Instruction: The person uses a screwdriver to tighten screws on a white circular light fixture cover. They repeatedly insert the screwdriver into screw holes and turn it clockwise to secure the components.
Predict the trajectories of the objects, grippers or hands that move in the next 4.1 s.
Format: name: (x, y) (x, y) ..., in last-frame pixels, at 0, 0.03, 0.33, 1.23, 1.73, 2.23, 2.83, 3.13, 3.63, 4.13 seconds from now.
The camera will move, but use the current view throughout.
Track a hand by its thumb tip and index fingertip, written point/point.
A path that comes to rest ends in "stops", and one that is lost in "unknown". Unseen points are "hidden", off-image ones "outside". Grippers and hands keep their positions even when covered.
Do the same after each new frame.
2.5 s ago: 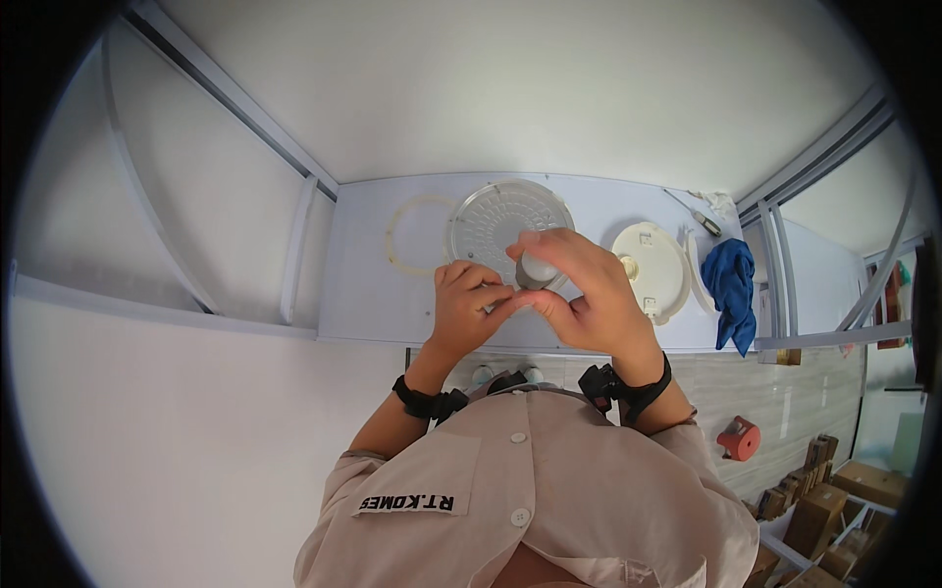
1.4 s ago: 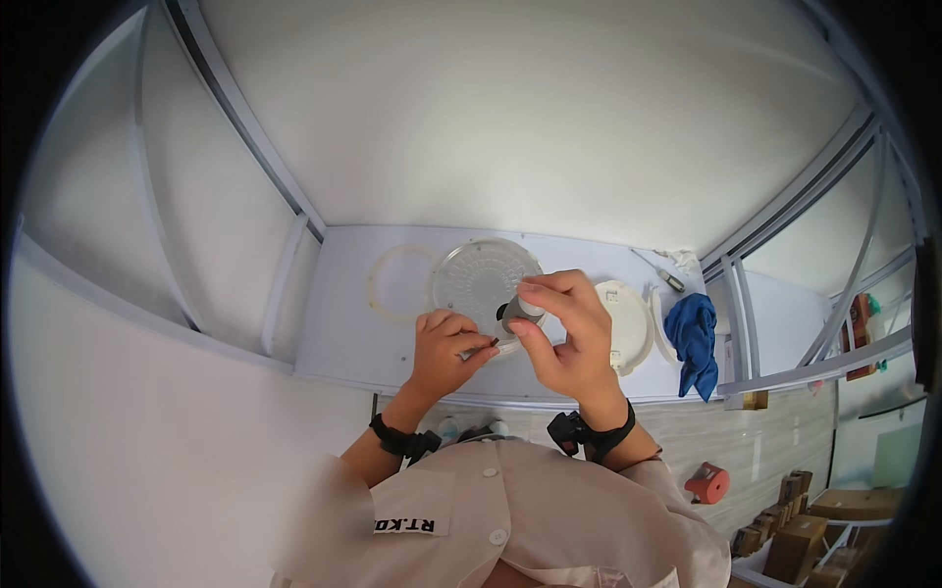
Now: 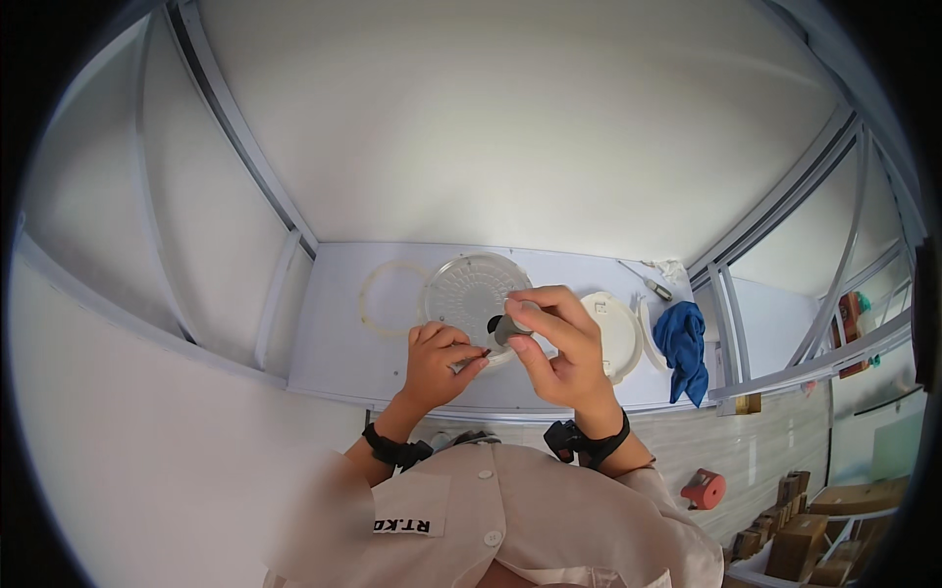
right hand: (514, 338)/(507, 303) (509, 341)/(504, 304) (509, 340)/(504, 305) (500, 347)/(500, 310) (504, 337)/(503, 292) (504, 346)/(485, 314) (494, 340)/(498, 298) (497, 338)/(498, 293) (496, 336)/(500, 287) (503, 331)/(511, 285)

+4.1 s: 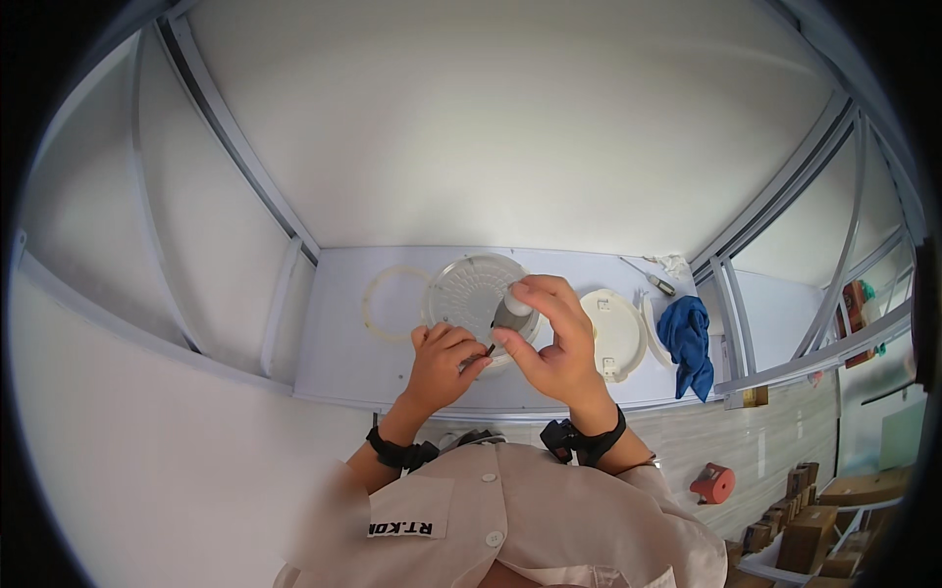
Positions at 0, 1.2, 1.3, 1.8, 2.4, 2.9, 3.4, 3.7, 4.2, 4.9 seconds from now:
gray-handled screwdriver: (511, 313) (567, 290) (584, 295) (560, 321) (546, 327) (548, 327) (548, 319) (547, 314) (535, 317) (518, 325)
round silver cover plate with a hole: (480, 304) (484, 303) (484, 304) (484, 305) (483, 305) (484, 305) (483, 305) (482, 303) (464, 305) (447, 316)
left hand: (488, 361)/(482, 357) (481, 351)/(475, 350) (478, 350)/(473, 349) (465, 339)/(466, 338) (463, 343)/(468, 343) (453, 328)/(451, 314) (438, 321)/(423, 306) (437, 317)/(423, 300) (412, 316)/(400, 302) (401, 333)/(384, 316)
right hand: (505, 332)/(510, 286) (553, 307)/(599, 247) (569, 308)/(604, 255) (534, 319)/(543, 308) (527, 329)/(534, 317) (527, 328)/(536, 316) (526, 319)/(542, 300) (525, 315)/(538, 298) (507, 319)/(527, 291) (493, 331)/(496, 307)

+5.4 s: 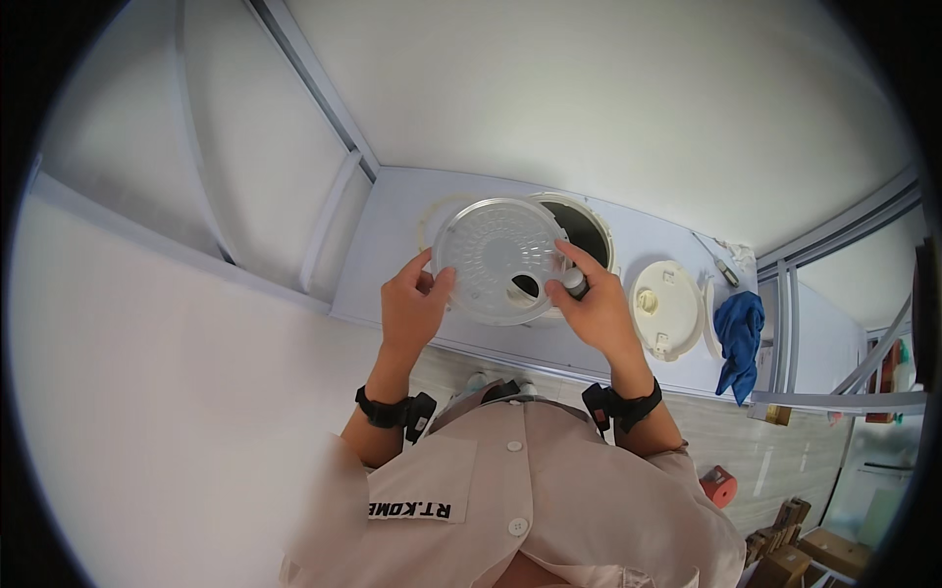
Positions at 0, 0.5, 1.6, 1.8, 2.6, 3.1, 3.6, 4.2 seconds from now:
gray-handled screwdriver: (574, 282) (520, 324) (588, 304) (601, 293) (612, 283) stops
round silver cover plate with a hole: (500, 260) (450, 288) (520, 266) (539, 257) (551, 249) stops
left hand: (450, 271)/(435, 251) (391, 298)/(380, 277) (464, 276)/(452, 249) (486, 261)/(477, 237) (507, 252)/(492, 231) (503, 254)/(486, 230) stops
right hand: (549, 285)/(557, 247) (499, 335)/(496, 302) (562, 307)/(587, 259) (578, 294)/(605, 255) (593, 283)/(616, 251) stops

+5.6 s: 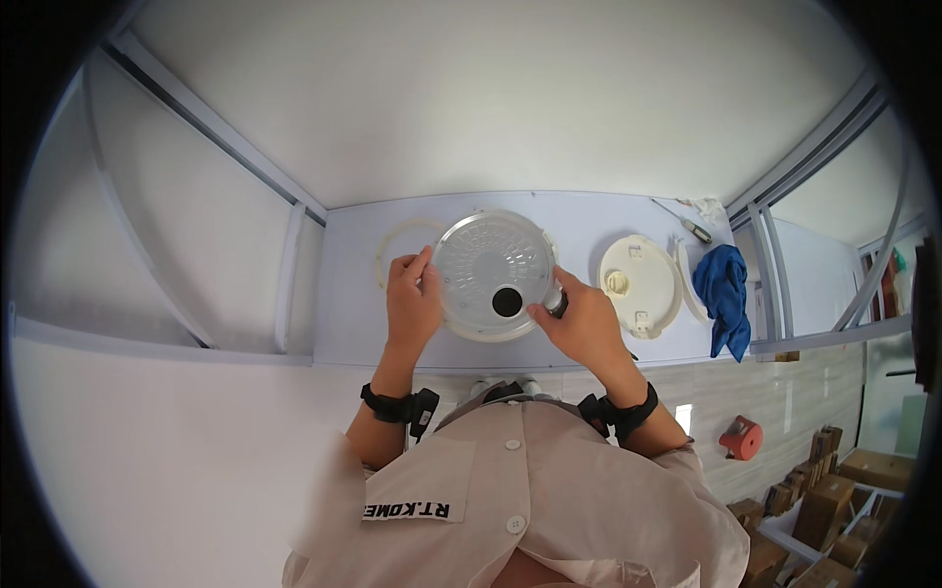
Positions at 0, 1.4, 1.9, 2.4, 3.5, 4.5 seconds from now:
gray-handled screwdriver: (556, 303) (560, 303) (563, 301) (563, 302) (569, 301) (600, 308)
left hand: (430, 267)/(429, 248) (428, 264)/(429, 244) (430, 265)/(429, 244) (430, 264)/(428, 244) (460, 302)/(456, 299) (468, 330)/(467, 320)
right hand: (533, 310)/(556, 270) (533, 320)/(553, 256) (534, 320)/(553, 255) (534, 319)/(554, 256) (542, 319)/(558, 257) (579, 305)/(586, 248)

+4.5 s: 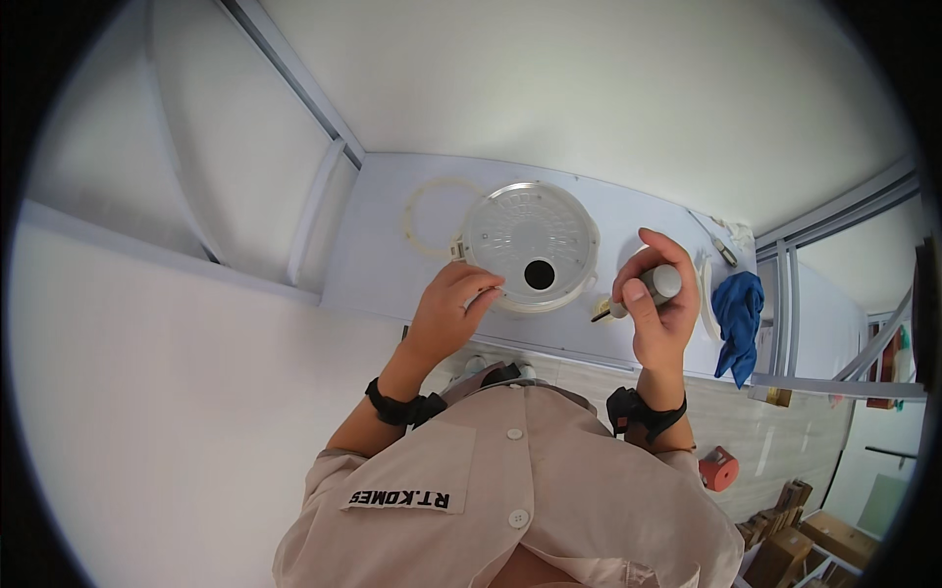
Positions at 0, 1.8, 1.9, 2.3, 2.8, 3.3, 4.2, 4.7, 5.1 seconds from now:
gray-handled screwdriver: (642, 293) (609, 284) (609, 284) (598, 273) (573, 264) (564, 260) (550, 257) (540, 272) (524, 276)
right hand: (623, 285)/(639, 232) (593, 282)/(605, 254) (593, 282)/(605, 254) (586, 289)/(621, 224) (557, 281)/(603, 196) (546, 279)/(585, 192) (534, 281)/(578, 179) (509, 296)/(526, 236) (514, 304)/(513, 245)

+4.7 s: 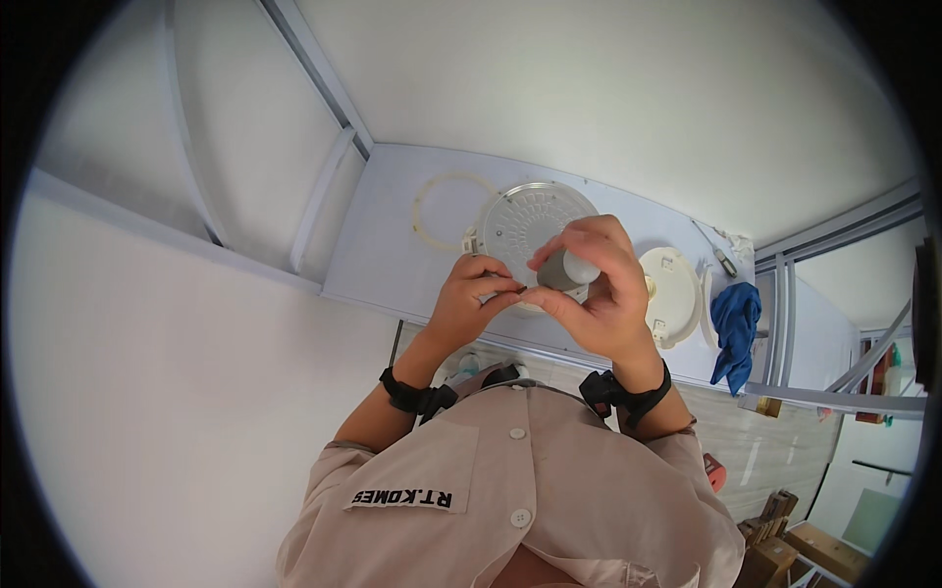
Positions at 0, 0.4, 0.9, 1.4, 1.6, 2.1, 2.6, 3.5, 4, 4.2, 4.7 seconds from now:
gray-handled screwdriver: (562, 270) (550, 273) (546, 272) (553, 272) (551, 265) (545, 271) (542, 275) (535, 283) (543, 270) (546, 273) (549, 267)
right hand: (529, 293)/(552, 234) (535, 300)/(542, 242) (535, 301)/(542, 244) (542, 288)/(543, 245) (537, 278)/(544, 233) (526, 299)/(538, 240) (531, 311)/(542, 248) (532, 309)/(531, 259) (519, 302)/(532, 238) (531, 305)/(539, 245) (532, 292)/(535, 253)

